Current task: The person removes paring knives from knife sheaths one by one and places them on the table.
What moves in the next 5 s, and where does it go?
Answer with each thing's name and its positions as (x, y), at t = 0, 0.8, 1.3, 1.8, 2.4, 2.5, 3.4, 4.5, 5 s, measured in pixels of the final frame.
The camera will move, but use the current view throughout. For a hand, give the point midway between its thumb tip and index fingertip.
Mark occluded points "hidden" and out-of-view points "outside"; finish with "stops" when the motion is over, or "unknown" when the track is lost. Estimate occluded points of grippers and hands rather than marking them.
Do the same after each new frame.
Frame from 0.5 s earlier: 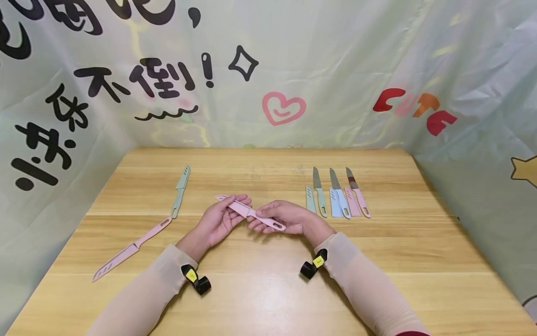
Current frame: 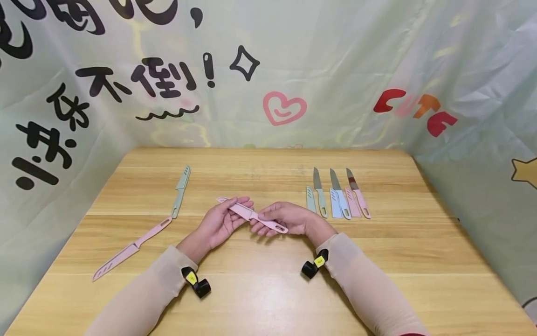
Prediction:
pink-handled paring knife: (257, 217) (258, 220) (259, 219) (260, 219) (261, 219) (262, 219) (266, 218) stops
right hand: (259, 222) (260, 224) (260, 224) (262, 224) (265, 223) (265, 223) (270, 223) (273, 223) (275, 222)

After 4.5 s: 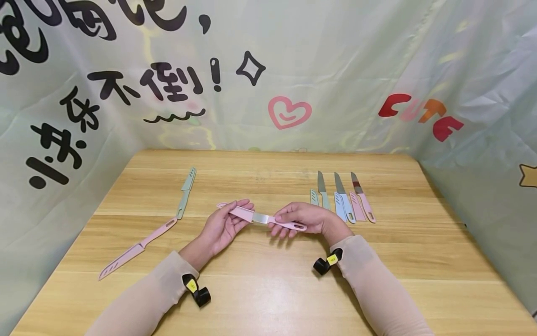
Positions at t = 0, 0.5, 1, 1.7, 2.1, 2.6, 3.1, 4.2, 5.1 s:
pink-handled paring knife: (272, 220) (273, 219) (276, 219) (278, 219) (279, 218) (282, 218) (284, 217) (288, 209) (290, 198)
right hand: (277, 225) (279, 225) (281, 224) (284, 224) (286, 223) (289, 222) (291, 222) (295, 214) (296, 204)

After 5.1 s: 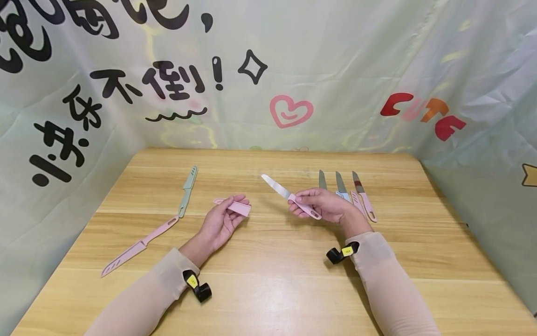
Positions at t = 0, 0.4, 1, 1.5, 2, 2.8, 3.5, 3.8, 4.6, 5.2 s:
pink-handled paring knife: (291, 197) (294, 192) (295, 189) (295, 185) (295, 184) (298, 180) (300, 183) (301, 185) (303, 189) (304, 191)
pink knife sheath: (235, 206) (237, 207) (239, 206) (238, 203) (241, 198) (257, 191) (270, 190) (275, 192) (287, 197) (291, 199)
left hand: (241, 197) (243, 198) (243, 198) (243, 197) (249, 193) (266, 186) (281, 188) (286, 191) (296, 196) (299, 199)
right hand: (297, 203) (298, 198) (299, 194) (299, 190) (299, 187) (303, 183) (304, 185) (305, 187) (306, 192) (307, 193)

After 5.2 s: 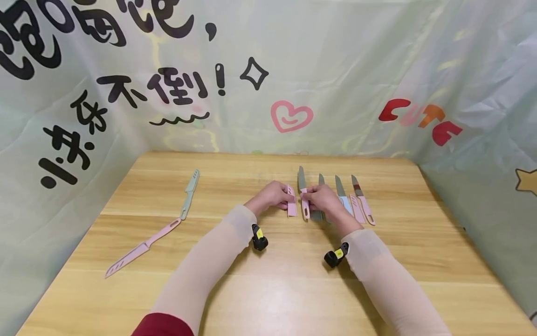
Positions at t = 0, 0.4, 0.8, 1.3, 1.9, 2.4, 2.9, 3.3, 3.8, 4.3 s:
left hand: (299, 202) (298, 202) (297, 203) (296, 205) (293, 202) (286, 199) (265, 197) (245, 192) (222, 184) (205, 180)
right hand: (306, 195) (305, 199) (306, 200) (308, 203) (311, 196) (309, 186) (299, 186) (289, 189) (278, 187) (267, 188)

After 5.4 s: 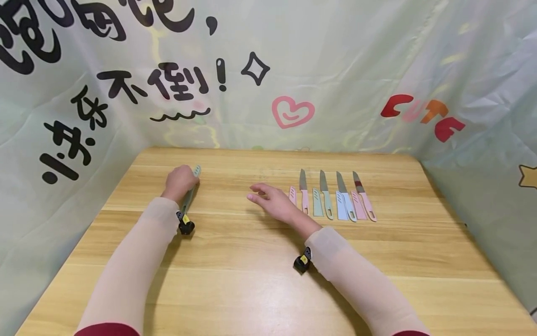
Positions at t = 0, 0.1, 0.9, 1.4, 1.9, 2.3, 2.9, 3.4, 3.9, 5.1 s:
green paring knife with sheath: (191, 191) (193, 191) (194, 192) (193, 194) (208, 191) (224, 190) (238, 188) stops
left hand: (197, 182) (197, 182) (202, 185) (200, 183) (214, 175) (228, 172) (236, 168) (240, 165) (236, 164) (225, 182)
right hand: (254, 190) (254, 191) (248, 193) (247, 194) (245, 193) (245, 190) (245, 196) (246, 195) (250, 193) (246, 205)

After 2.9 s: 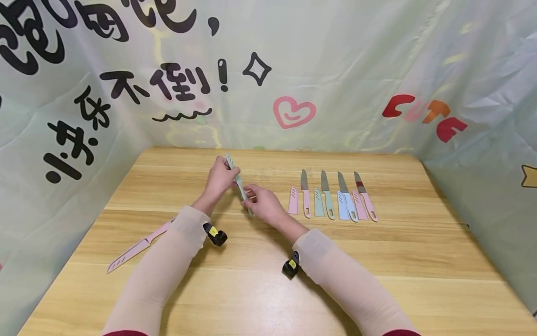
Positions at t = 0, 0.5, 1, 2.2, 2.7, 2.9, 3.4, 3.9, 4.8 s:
green paring knife with sheath: (240, 186) (241, 185) (243, 187) (239, 201) (236, 205) (236, 206) stops
left hand: (238, 168) (241, 165) (238, 164) (227, 182) (225, 187) (224, 188) (225, 190) stops
right hand: (247, 195) (247, 195) (251, 193) (247, 205) (245, 209) (245, 209) stops

